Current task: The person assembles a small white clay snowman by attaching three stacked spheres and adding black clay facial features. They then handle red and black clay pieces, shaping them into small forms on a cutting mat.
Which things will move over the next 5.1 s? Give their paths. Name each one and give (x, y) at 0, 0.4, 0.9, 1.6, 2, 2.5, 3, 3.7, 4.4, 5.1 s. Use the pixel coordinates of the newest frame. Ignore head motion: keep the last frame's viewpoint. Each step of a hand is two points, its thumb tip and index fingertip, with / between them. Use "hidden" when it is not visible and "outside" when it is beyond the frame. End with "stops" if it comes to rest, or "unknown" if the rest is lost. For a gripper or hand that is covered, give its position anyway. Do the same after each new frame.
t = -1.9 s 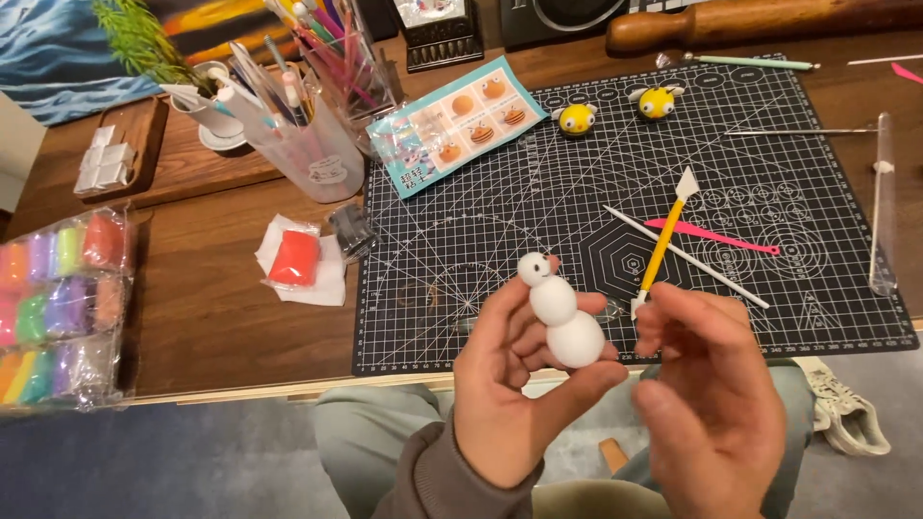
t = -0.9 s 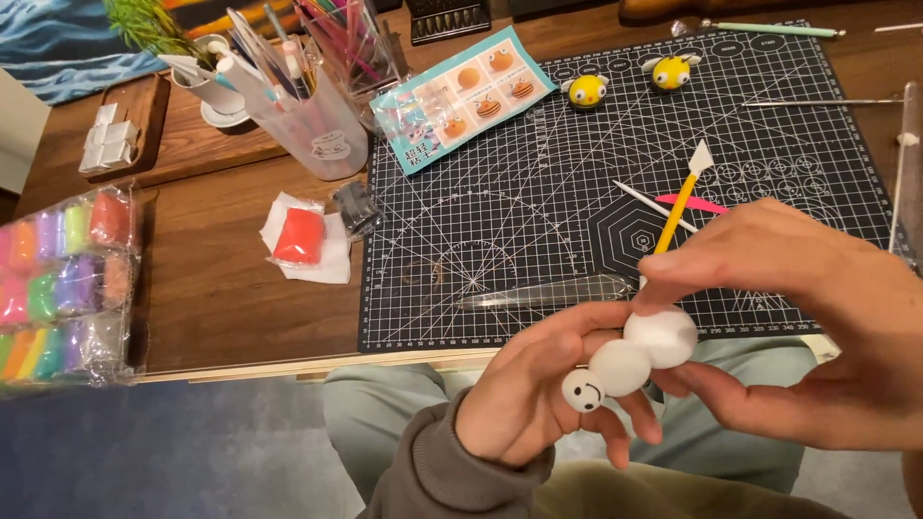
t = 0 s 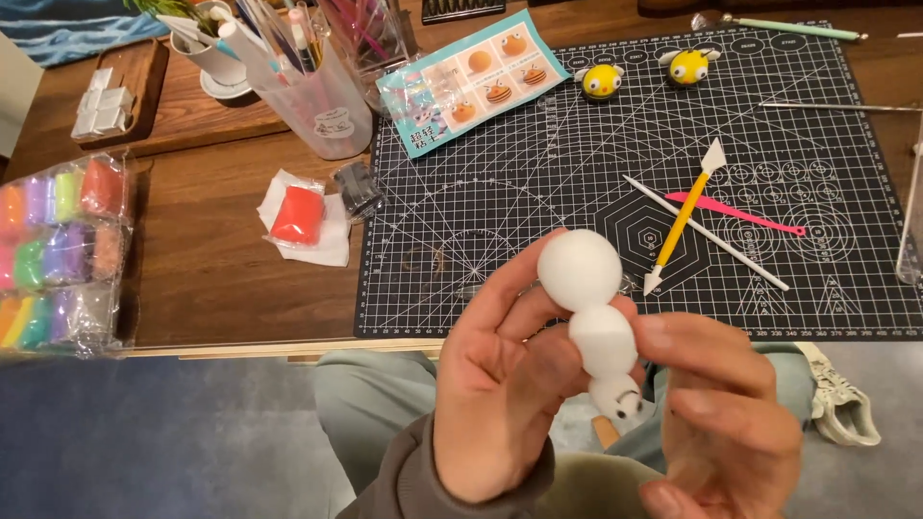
white clay snowman: (598, 329) (609, 344) (559, 206) (557, 3) (565, 17) (561, 23) (561, 24) (564, 25) (563, 30) (567, 45)
left hand: (579, 344)/(559, 243) (588, 378)/(544, 256) (551, 227)/(513, 154) (538, 19)/outside (545, 28)/outside (543, 34)/outside (543, 39)/outside (544, 42)/outside (542, 43)/outside (550, 62)/outside
right hand: (655, 482)/(689, 406) (663, 500)/(708, 414) (615, 323)/(636, 234) (594, 131)/outside (584, 168)/(625, 54) (577, 173)/(607, 70) (574, 176)/(607, 71) (574, 180)/(607, 77) (579, 175)/(616, 70) (602, 163)/(627, 99)

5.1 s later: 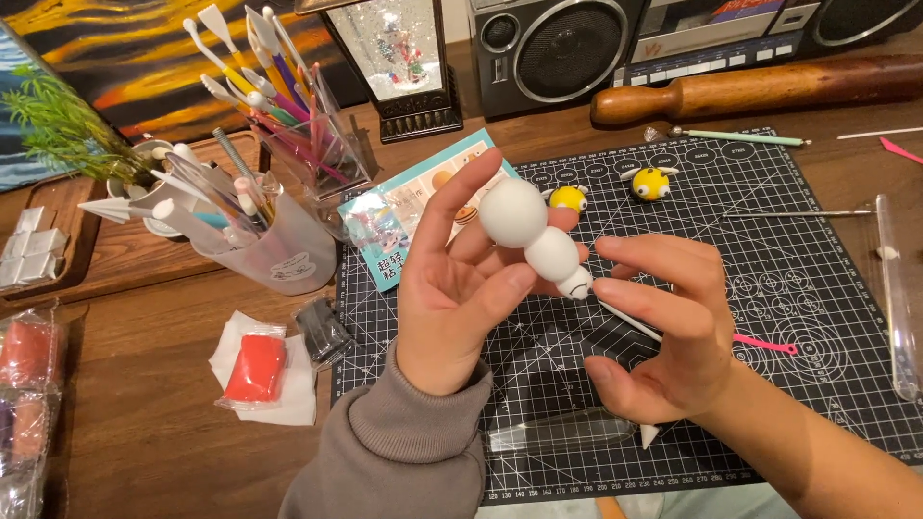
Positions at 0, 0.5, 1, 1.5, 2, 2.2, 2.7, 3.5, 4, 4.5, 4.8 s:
white clay snowman: (542, 244) (544, 245) (544, 243) (544, 242) (542, 251) (585, 331) (612, 388) (599, 493) (605, 485) (602, 472) (601, 470)
left hand: (527, 271)/(492, 163) (528, 273)/(494, 163) (530, 272)/(495, 163) (527, 270)/(495, 164) (566, 277)/(487, 195) (604, 359)/(552, 354) outside/(548, 492) (556, 465)/(596, 418) (577, 476)/(601, 423) (592, 489)/(606, 426) (585, 473)/(602, 421)
right hand: (594, 356)/(613, 294) (589, 361)/(605, 293) (591, 360)/(611, 293) (598, 360)/(617, 297) (586, 287)/(548, 264) (607, 407)/(539, 301) (593, 475)/(583, 410) outside/(572, 507) outside/(597, 491) (593, 516)/(618, 473) (591, 517)/(613, 471)

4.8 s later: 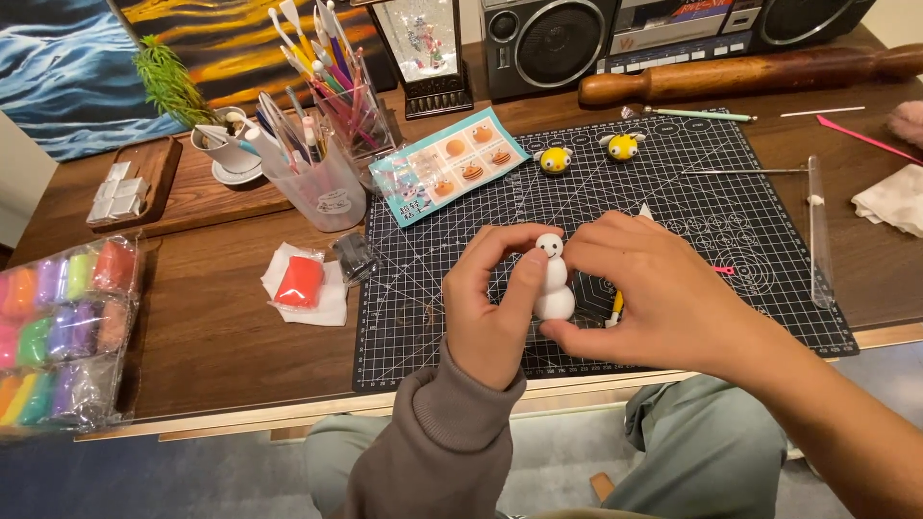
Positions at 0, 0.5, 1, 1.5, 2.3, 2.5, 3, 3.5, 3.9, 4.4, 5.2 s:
white clay snowman: (554, 278) (558, 283) (558, 283) (561, 285) (559, 286) (561, 289) (568, 293) stops
left hand: (537, 252)/(553, 235) (539, 257)/(552, 238) (541, 258)/(554, 240) (544, 259)/(558, 242) (542, 259)/(559, 245) (540, 258)/(561, 246) (550, 264)/(564, 249) stops
right hand: (551, 328)/(567, 297) (553, 334)/(575, 309) (551, 336)/(572, 308) (552, 338)/(577, 312) (551, 336)/(574, 307) (555, 344)/(562, 313) (565, 350)/(572, 322) stops

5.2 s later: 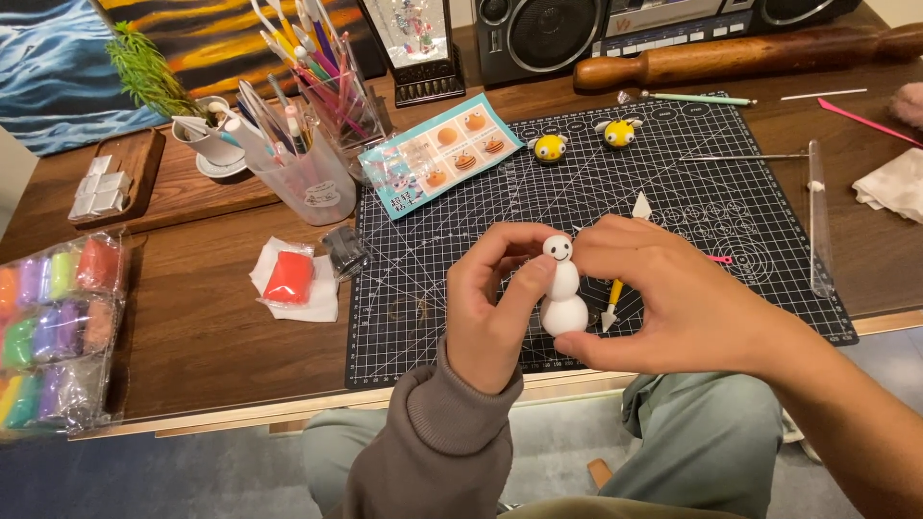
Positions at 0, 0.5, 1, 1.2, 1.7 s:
white clay snowman: (562, 287) (557, 282) (492, 184) (490, 189) (493, 192)
left hand: (547, 259)/(561, 243) (536, 265)/(554, 228) (502, 207)/(474, 181) (498, 213)/(473, 182) (491, 217)/(479, 190)
right hand: (558, 345)/(575, 314) (556, 338)/(564, 307) (489, 218)/(512, 201) (492, 222)/(509, 205) (511, 225)/(506, 181)

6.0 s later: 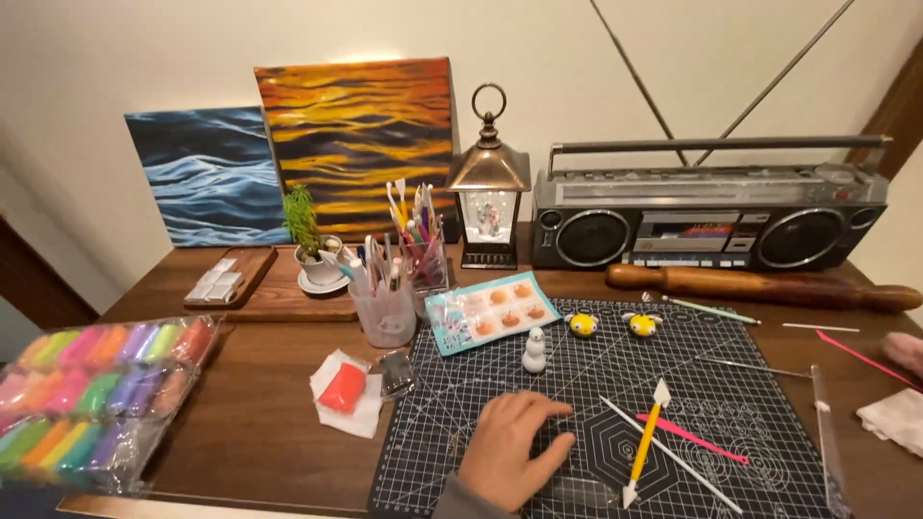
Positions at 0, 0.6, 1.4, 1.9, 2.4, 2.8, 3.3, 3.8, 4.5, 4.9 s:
red clay packet: (343, 388) (343, 388) (343, 388) (343, 388) (343, 388) (343, 388) (343, 388) (345, 377) (499, 393) (497, 395)
left hand: (572, 433)/(573, 410) (550, 414)/(544, 392) (510, 363)/(508, 363) (511, 370)/(508, 367) (511, 373)/(508, 369) (509, 375)/(505, 369) (365, 382)/(316, 352) (366, 385)/(343, 359) (520, 406)/(518, 381) (525, 415)/(517, 381)

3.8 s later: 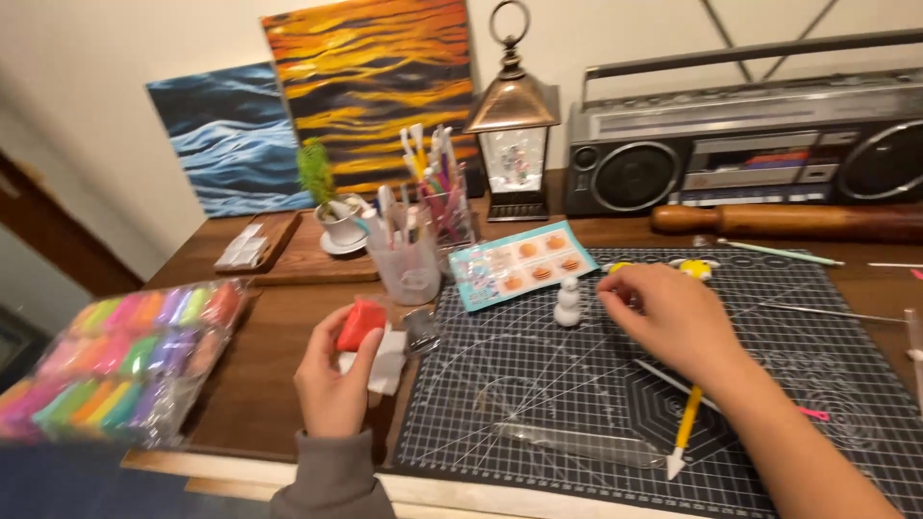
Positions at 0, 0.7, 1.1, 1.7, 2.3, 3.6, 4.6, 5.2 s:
red clay packet: (359, 326) (522, 338) (520, 340) (524, 349) (522, 353) (350, 354) stops
black clay packet: (421, 330) (421, 330) (421, 330) (421, 330) (421, 330) (428, 323) (521, 346) (528, 355)
left hand: (380, 333)/(357, 308) (546, 351)/(544, 327) (552, 361)/(543, 326) (549, 372)/(534, 342) (540, 370)/(530, 345) (434, 338)/(429, 311) (539, 362)/(528, 330) (541, 372)/(534, 334)
right hand: (606, 298)/(601, 299) (548, 334)/(534, 335) (547, 336)/(538, 344) (535, 362)/(550, 364) (534, 361)/(556, 367) (569, 330)/(565, 327) (548, 354)/(542, 337) (539, 361)/(537, 350)

